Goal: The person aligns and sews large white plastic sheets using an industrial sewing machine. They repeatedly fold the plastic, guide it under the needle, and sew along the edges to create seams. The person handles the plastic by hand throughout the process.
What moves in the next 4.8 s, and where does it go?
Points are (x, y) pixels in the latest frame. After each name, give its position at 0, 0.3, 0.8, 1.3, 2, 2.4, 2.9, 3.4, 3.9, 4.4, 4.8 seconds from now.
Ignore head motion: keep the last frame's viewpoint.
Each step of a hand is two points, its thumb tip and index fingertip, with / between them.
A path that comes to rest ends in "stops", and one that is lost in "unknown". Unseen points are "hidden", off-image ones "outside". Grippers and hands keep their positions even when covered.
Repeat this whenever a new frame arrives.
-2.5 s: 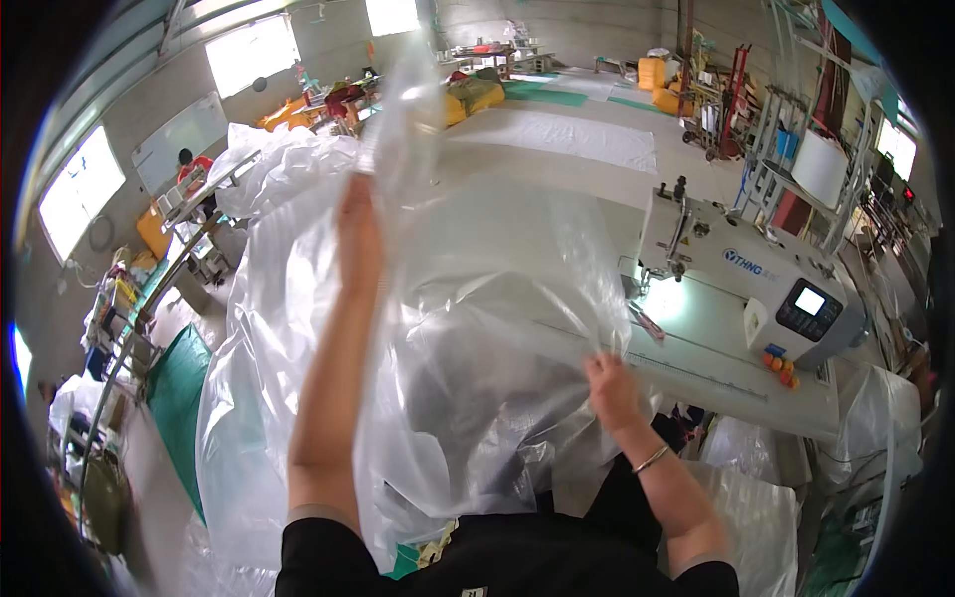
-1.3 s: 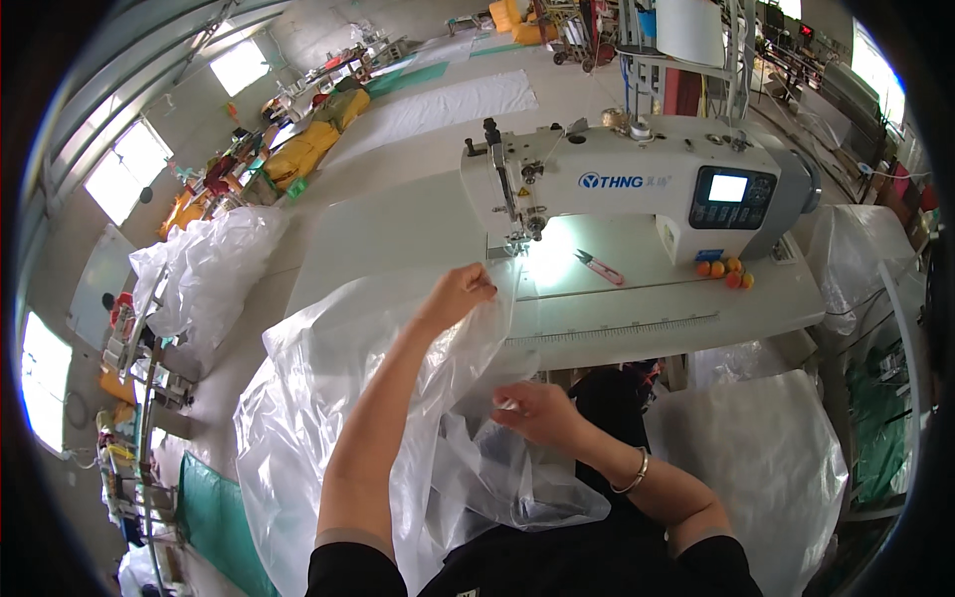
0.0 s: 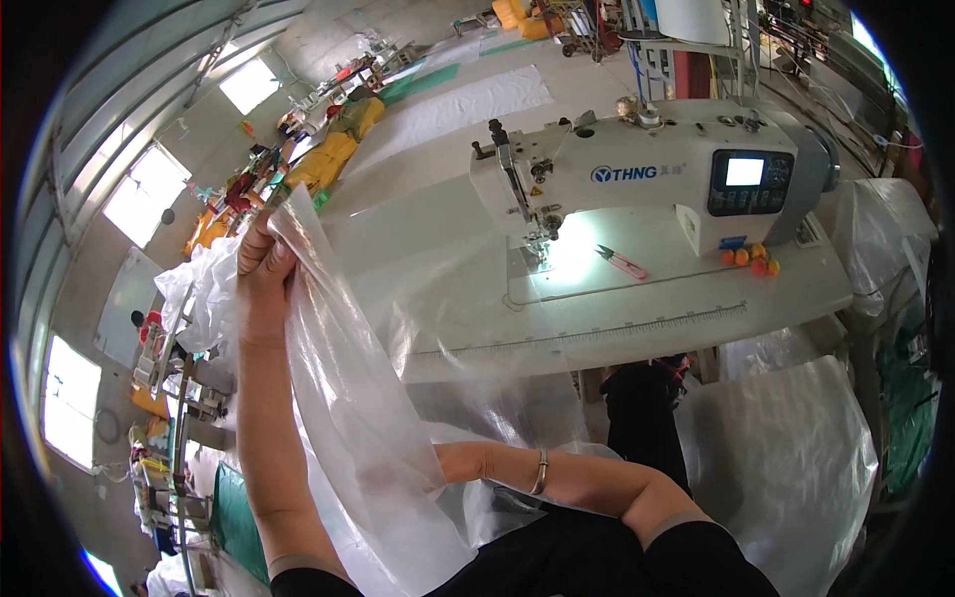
large translucent white plastic sheet: (373, 433) (391, 428) (429, 409) (440, 442) (442, 439) (444, 437) (444, 444) (420, 447) (404, 449) (408, 455) (437, 404)
left hand: (283, 243)/(284, 217) (315, 248)/(314, 215) (448, 246)/(446, 244) (535, 333)/(528, 326) (525, 328)/(518, 319) (526, 320)/(524, 287) (528, 303)/(522, 271) (408, 246)/(407, 247) (360, 230)/(359, 227) (312, 280)/(313, 285) (529, 198)/(523, 196)
right hand: (406, 496)/(366, 475) (415, 551)/(385, 542) (548, 397)/(562, 394) (570, 491)/(571, 486) (552, 297)/(562, 293) (558, 307)/(552, 299) (542, 311)/(562, 283) (505, 401)/(512, 358) (485, 418)/(490, 392) (534, 378)/(544, 377) (593, 465)/(579, 456)

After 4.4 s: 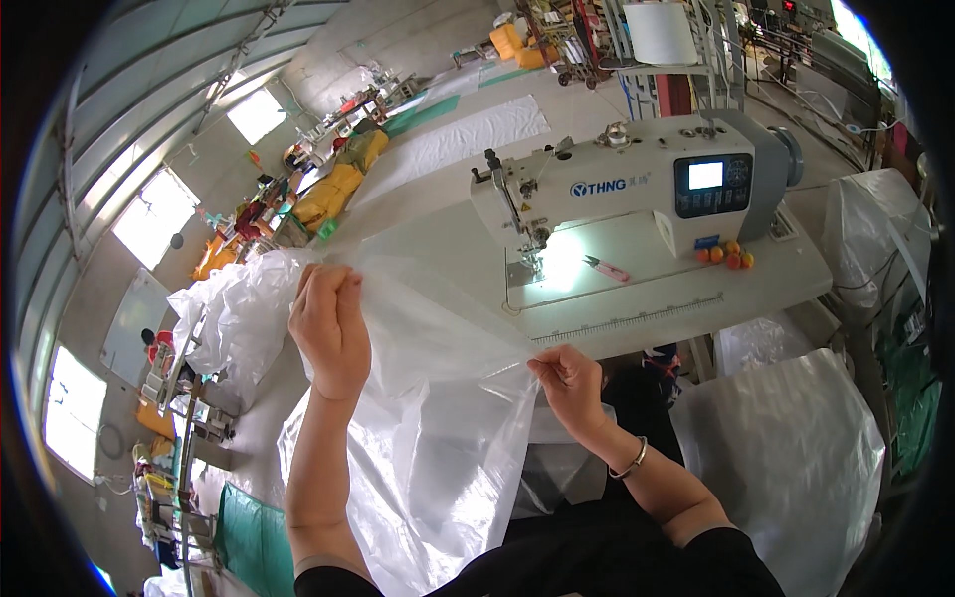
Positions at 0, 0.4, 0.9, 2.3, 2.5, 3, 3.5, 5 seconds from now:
large translucent white plastic sheet: (418, 425) (443, 381) (448, 420) (450, 416) (451, 411) (444, 411) (441, 412) (439, 390)
left hand: (346, 269)/(347, 273) (518, 213)/(513, 212) (543, 300)/(537, 307) (541, 296)/(539, 306) (542, 292)/(539, 304) (544, 290)/(538, 296) (547, 301)/(544, 295) (539, 312)/(539, 289)
right hand: (529, 367)/(537, 366) (579, 427)/(568, 422) (571, 362)/(575, 348) (573, 347)/(571, 331) (549, 312)/(549, 305) (555, 328)/(551, 305) (554, 345)/(556, 339) (555, 245)/(556, 251)

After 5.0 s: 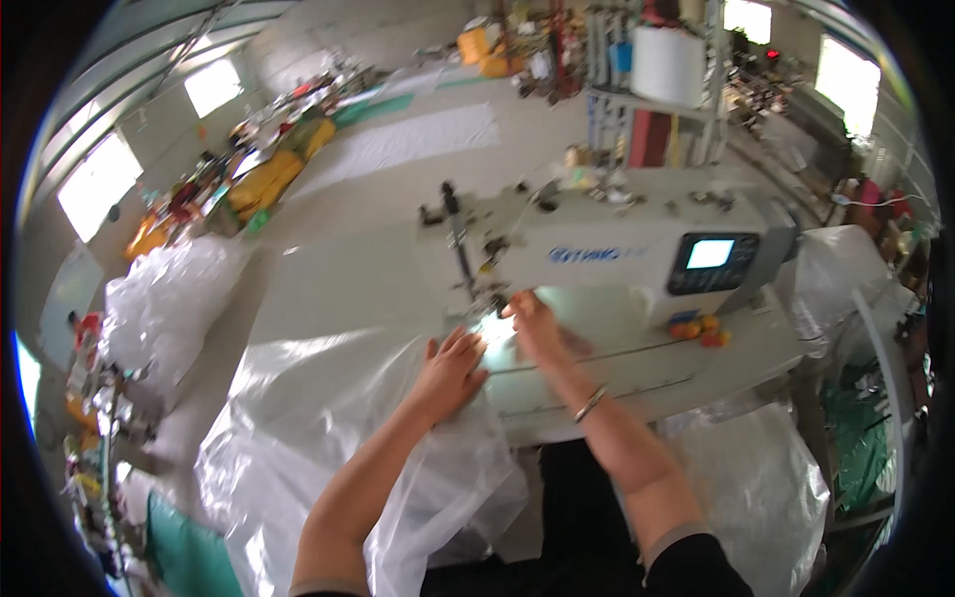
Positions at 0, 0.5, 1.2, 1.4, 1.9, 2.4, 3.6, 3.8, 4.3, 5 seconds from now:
large translucent white plastic sheet: (366, 455) (355, 450) (358, 462) (359, 460) (356, 471) (341, 487) (316, 546) (311, 550) (343, 515) (354, 508)
left hand: (484, 373)/(485, 344) (489, 368)/(490, 342) (489, 379)/(489, 350) (488, 380)/(489, 351) (475, 379)/(475, 353) (399, 580)/(380, 573) (208, 548)/(209, 538) (164, 489)/(168, 478) (327, 515)/(324, 502) (458, 558)/(469, 543)
right hand: (510, 295)/(509, 300) (517, 296)/(517, 302) (514, 290)/(514, 294) (512, 292)/(513, 293) (506, 323)/(510, 319) (480, 505)/(475, 482) outside outside outside (508, 525)/(518, 517)

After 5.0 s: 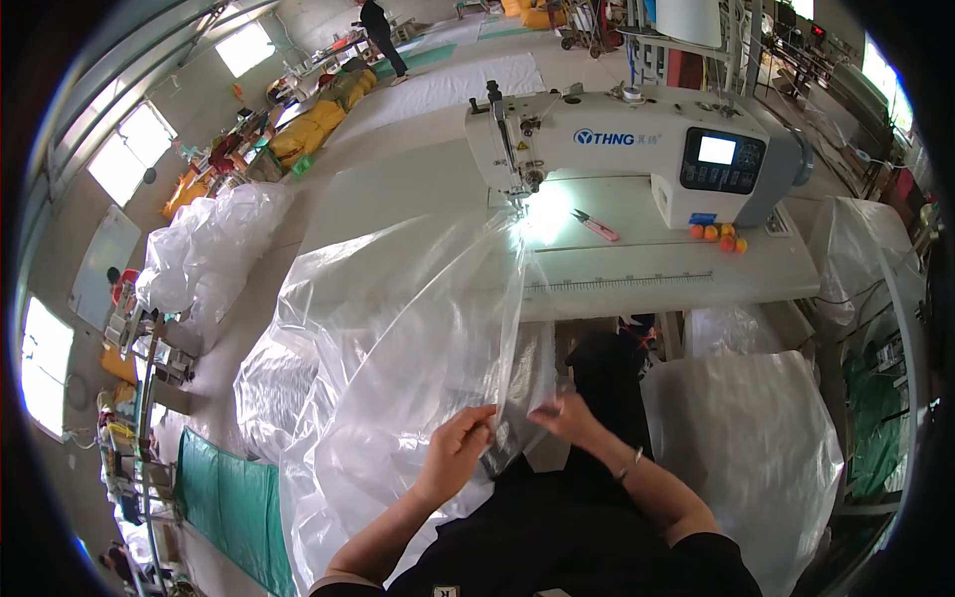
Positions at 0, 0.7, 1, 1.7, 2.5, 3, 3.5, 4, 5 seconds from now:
large translucent white plastic sheet: (388, 381) (391, 382) (389, 379) (380, 378) (377, 355) (383, 330) (380, 318) (380, 333) (409, 348)
left hand: (482, 431)/(494, 416) (487, 445)/(498, 426) (506, 446)/(514, 432) (526, 443)/(514, 447) (519, 415)/(505, 422) (523, 344)/(512, 352) (519, 354)/(509, 334) (413, 440)/(414, 438) (439, 443)/(441, 429)
right hand: (533, 415)/(543, 409) (512, 481)/(534, 474) (509, 483)/(533, 475) (494, 401)/(501, 405) (533, 280)/(540, 274) (533, 273)/(536, 268) (528, 255)/(532, 255) (528, 298)/(534, 299) (503, 504)/(494, 491)

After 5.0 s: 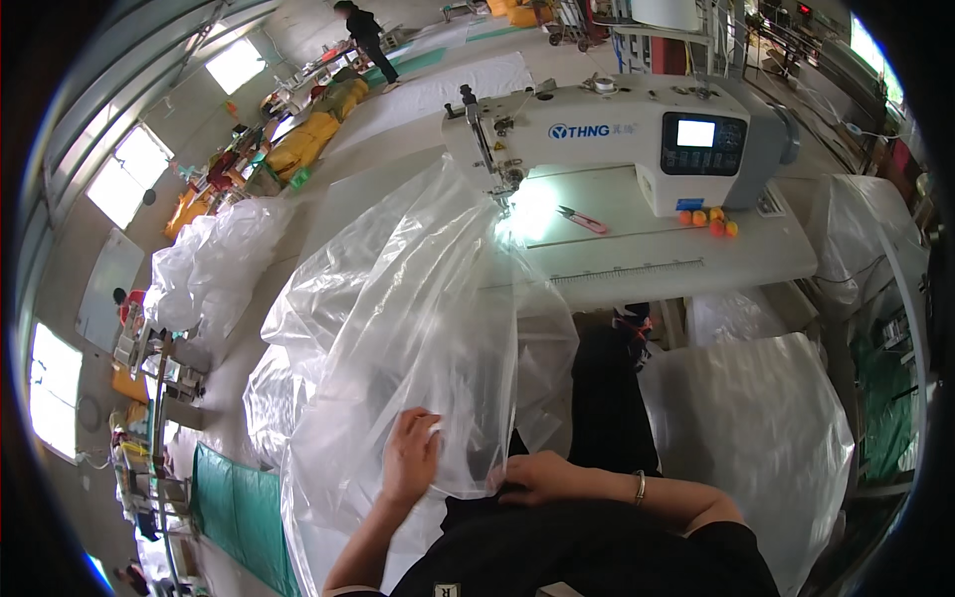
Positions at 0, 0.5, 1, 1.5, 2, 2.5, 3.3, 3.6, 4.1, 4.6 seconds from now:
large translucent white plastic sheet: (403, 351) (399, 355) (403, 372) (383, 382) (390, 388) (367, 398) (365, 401) (353, 403) (371, 362) (364, 356)
left hand: (437, 442)/(438, 429) (486, 460)/(489, 449) (499, 459)/(491, 454) (466, 473)/(469, 462) (487, 469)/(488, 464) (470, 470)/(486, 438) (478, 450)/(487, 449) (458, 455)/(460, 445) (501, 478)/(504, 467) (498, 472)/(503, 461)
right hand: (503, 500)/(494, 487) (561, 360)/(573, 329) (592, 376)/(553, 388) (595, 427)/(606, 415) (609, 415)/(603, 406) (512, 454)/(494, 429) (471, 491)/(463, 478) (509, 400)/(511, 390) (478, 408)/(481, 403) (521, 280)/(527, 271)

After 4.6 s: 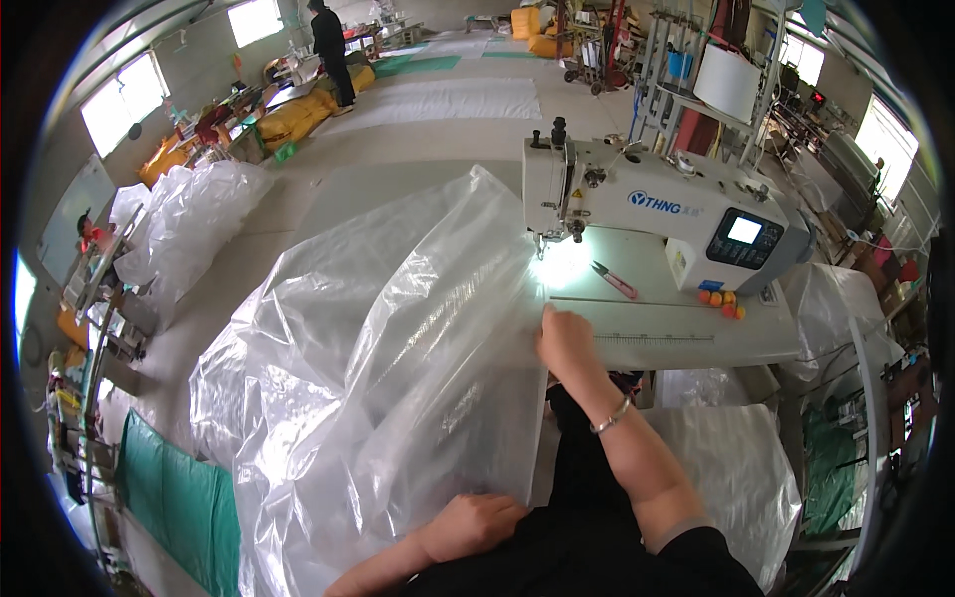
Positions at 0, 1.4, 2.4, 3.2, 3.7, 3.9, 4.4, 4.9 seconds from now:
large translucent white plastic sheet: (366, 381) (382, 329) (377, 312) (382, 326) (379, 334) (380, 332) (374, 330) (376, 320)
left hand: (512, 523)/(520, 513) (540, 371)/(548, 361) (528, 289)/(535, 273) (526, 332)/(533, 298) (530, 335)/(535, 298) (530, 335)/(540, 305) (529, 360)/(554, 341) (514, 354)/(533, 335)
right hand: (542, 325)/(549, 318) (549, 338)/(553, 333) (536, 323)/(540, 314) (543, 367)/(531, 372) (554, 366)/(551, 385) (563, 379)/(566, 397) (548, 299)/(556, 299) (548, 324)/(549, 314)

